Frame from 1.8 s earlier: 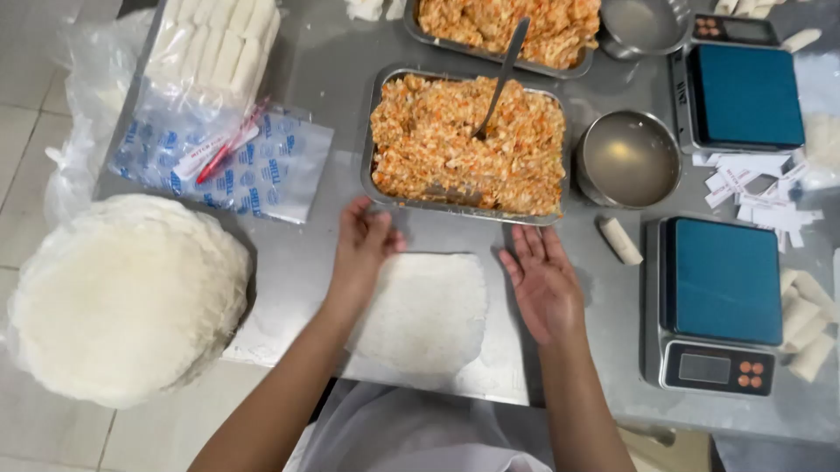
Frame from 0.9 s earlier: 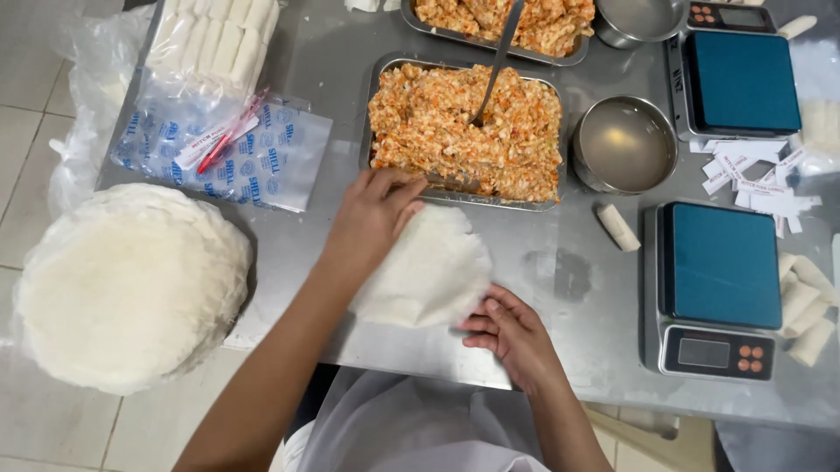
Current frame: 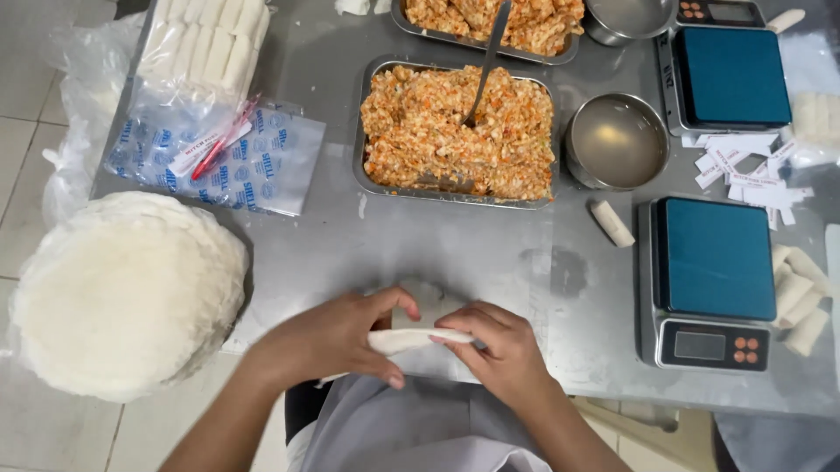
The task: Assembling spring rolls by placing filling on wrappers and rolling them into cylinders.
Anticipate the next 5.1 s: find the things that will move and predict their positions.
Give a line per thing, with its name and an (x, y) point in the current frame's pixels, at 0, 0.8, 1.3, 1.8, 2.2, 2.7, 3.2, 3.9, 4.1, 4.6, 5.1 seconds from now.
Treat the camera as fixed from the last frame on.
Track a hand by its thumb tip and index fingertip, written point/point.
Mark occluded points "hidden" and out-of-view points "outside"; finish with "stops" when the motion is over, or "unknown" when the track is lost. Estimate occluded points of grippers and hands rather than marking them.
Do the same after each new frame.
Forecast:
thin white spring roll wrapper with torn edge: (417, 336) (421, 300) (425, 271) (430, 270) (441, 285) (432, 268) (436, 273) (451, 278) (449, 277) (453, 271) (455, 269)
left hand: (402, 388)/(415, 324) (433, 292)/(440, 281) (470, 322)/(469, 327) (464, 325)/(472, 322) (448, 213)/(442, 196) (477, 313)/(479, 318) (488, 335)/(487, 335) (471, 323)/(490, 315) (471, 316)/(476, 319) (477, 304)/(479, 303) (488, 297)/(485, 295)
right hand: (438, 337)/(440, 328) (487, 303)/(477, 286) (488, 338)/(496, 307) (518, 317)/(524, 267) (490, 318)/(479, 333) (502, 323)/(494, 304) (493, 336)/(510, 295) (496, 339)/(505, 307) (502, 325)/(502, 306) (505, 321)/(503, 302) (515, 303)/(508, 298)

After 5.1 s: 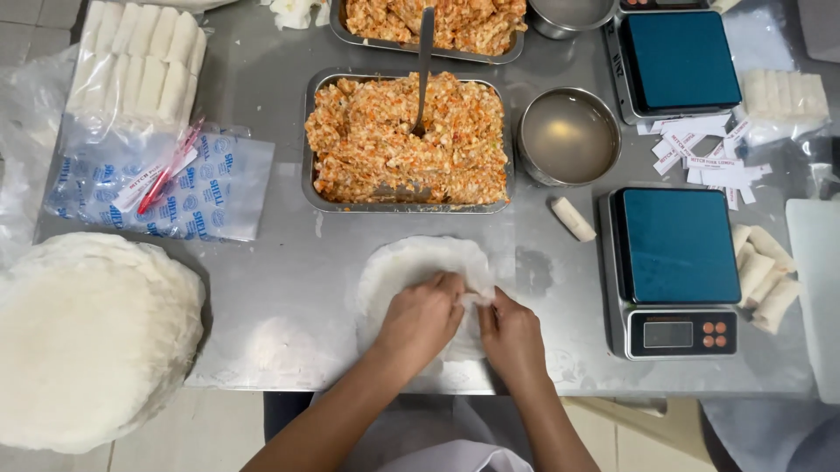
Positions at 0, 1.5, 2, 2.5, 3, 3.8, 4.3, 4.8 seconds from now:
thin white spring roll wrapper with torn edge: (425, 275) (445, 303) (455, 318) (463, 328) (465, 330) (465, 332) (484, 331) (477, 330)
thin round white spring roll wrapper: hidden hidden (441, 296) (444, 299) (442, 315) (445, 305) (425, 326) (436, 324)
left hand: (457, 303)/(454, 300) (451, 310)/(440, 303) (432, 319)/(449, 287) (464, 311)/(463, 291) (455, 322)/(474, 296) (455, 319)/(453, 336) (383, 281)/(404, 297) (412, 302)/(422, 300)
right hand: (486, 306)/(479, 301) (480, 313)/(468, 274) (469, 301)/(471, 291) (464, 304)/(485, 289) (475, 313)/(483, 305) (471, 306)/(476, 304) (537, 292)/(535, 298) (537, 302)/(538, 284)

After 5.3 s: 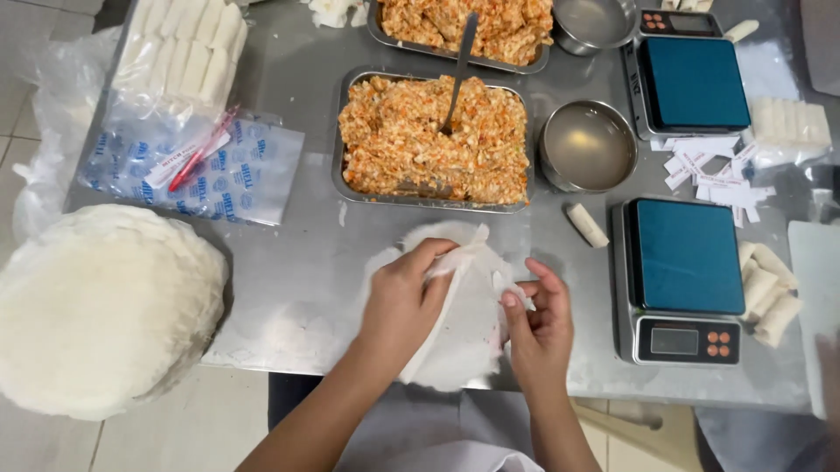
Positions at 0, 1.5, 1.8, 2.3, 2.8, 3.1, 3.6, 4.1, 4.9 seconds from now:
thin white spring roll wrapper with torn edge: (483, 304) (435, 307) (435, 307) (377, 291) (419, 318) (430, 324) (398, 271) (400, 293) (400, 293)
thin round white spring roll wrapper: (449, 315) (142, 288) (120, 296) stops
metal fork: (459, 75) (459, 75) (459, 75) (460, 96) (479, 112) (457, 169) (479, 181) (483, 246) (435, 295)
left hand: (439, 272)/(454, 250) (41, 271)/(34, 266) (253, 284)/(241, 273) (370, 355)/(371, 345) (322, 222)/(332, 223) (444, 265)/(439, 263) (377, 341)/(385, 319) (377, 374)/(372, 364) (382, 371)/(377, 371)
right hand: (509, 294)/(529, 265) (482, 317)/(505, 270) (641, 256)/(635, 251) (493, 75)/(480, 39) (541, 122)/(546, 124) (503, 179)/(485, 191) (558, 206)/(515, 182) (539, 272)/(496, 246) (478, 332)/(452, 299)

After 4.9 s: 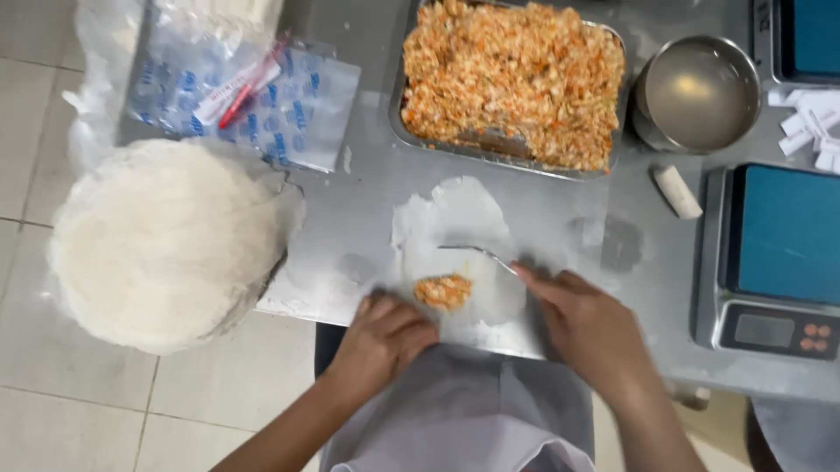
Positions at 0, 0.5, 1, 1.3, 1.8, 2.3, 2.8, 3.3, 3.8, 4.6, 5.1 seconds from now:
thin white spring roll wrapper with torn edge: (457, 252) (445, 248) (441, 258) (443, 258) (469, 255) (461, 251) (468, 287) (465, 297) (466, 289) (467, 271) (710, 250)
metal fork: (499, 261) (605, 195) stops
left hand: (439, 336)/(433, 335) (450, 295)/(447, 279) (408, 277)/(404, 271) (400, 283)/(407, 280) (464, 301)/(481, 278) (447, 301)/(466, 287) (447, 333)/(472, 319) (468, 336)/(471, 314) (462, 313)/(457, 296) (466, 277)/(473, 261) (277, 246)/(267, 249)
right hand: (543, 303)/(515, 266) (454, 302)/(447, 285) (458, 293)/(442, 288) (432, 291)/(420, 263) (494, 301)/(495, 300) (683, 127)/(723, 85) (549, 283)/(555, 196) (473, 337)/(485, 274) (471, 313)/(466, 292) (478, 285)/(475, 258) (699, 272)/(723, 256)

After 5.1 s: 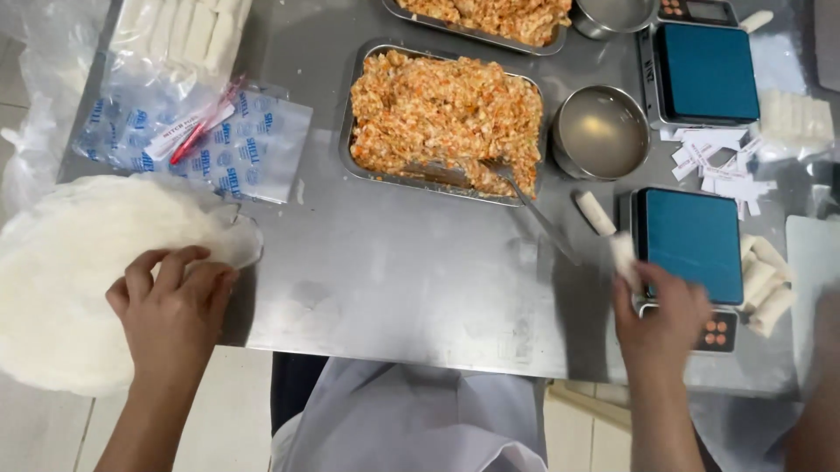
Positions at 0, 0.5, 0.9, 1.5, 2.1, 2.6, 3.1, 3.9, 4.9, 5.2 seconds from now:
thin white spring roll wrapper with torn edge: (626, 260) (599, 249) (572, 238) stops
thin round white spring roll wrapper: (138, 256) (439, 300) (425, 291) (392, 271) (390, 282) stops
metal fork: (535, 211) (529, 196) (466, 175) (497, 183) (535, 200) (457, 309) (502, 244) (542, 261) (517, 213) (423, 323)
left hand: (227, 270)/(217, 272) (343, 242)/(352, 229) (368, 244)/(362, 238) (364, 334)/(371, 311) (381, 344)/(378, 343) (379, 351)/(374, 349) stops
right hand: (619, 279)/(637, 265) (526, 226)/(541, 203) (515, 200)/(497, 194) (562, 216)/(531, 189) (597, 239)/(571, 217) (518, 347)/(479, 313) (563, 274)/(529, 251) (573, 293)/(557, 267) (564, 257)/(536, 231) (467, 352)/(439, 324)

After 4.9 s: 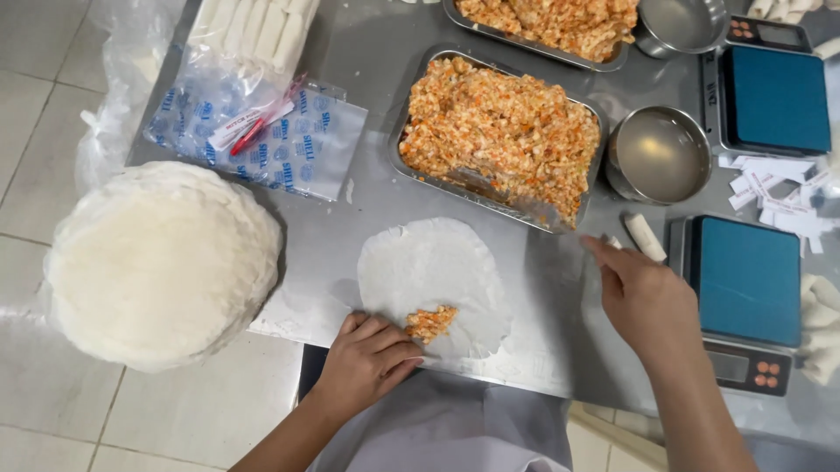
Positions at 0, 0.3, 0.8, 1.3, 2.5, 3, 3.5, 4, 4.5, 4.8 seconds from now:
thin round white spring roll wrapper: (432, 287) (432, 287) (427, 256) (435, 288) (446, 254) (445, 262) (451, 309) (448, 297) (450, 297) (455, 284)
metal fork: (567, 228) (462, 331) (589, 237) stops
left hand: (422, 354)/(418, 354) (424, 358)/(417, 355) (438, 295)/(439, 275) (435, 326)/(431, 315) (465, 315)/(467, 263) (431, 308)/(449, 292) (441, 364)/(449, 341) (444, 345)/(435, 326) (444, 322)/(442, 301) (450, 284)/(444, 281)
right hand: (614, 277)/(585, 248) (504, 364)/(478, 333) (462, 298)/(447, 275) (449, 329)/(444, 315) (452, 319)/(476, 254) (664, 199)/(688, 168) (471, 312)/(458, 244) (455, 337)/(451, 320) (454, 320)/(450, 290) (474, 285)/(470, 274)

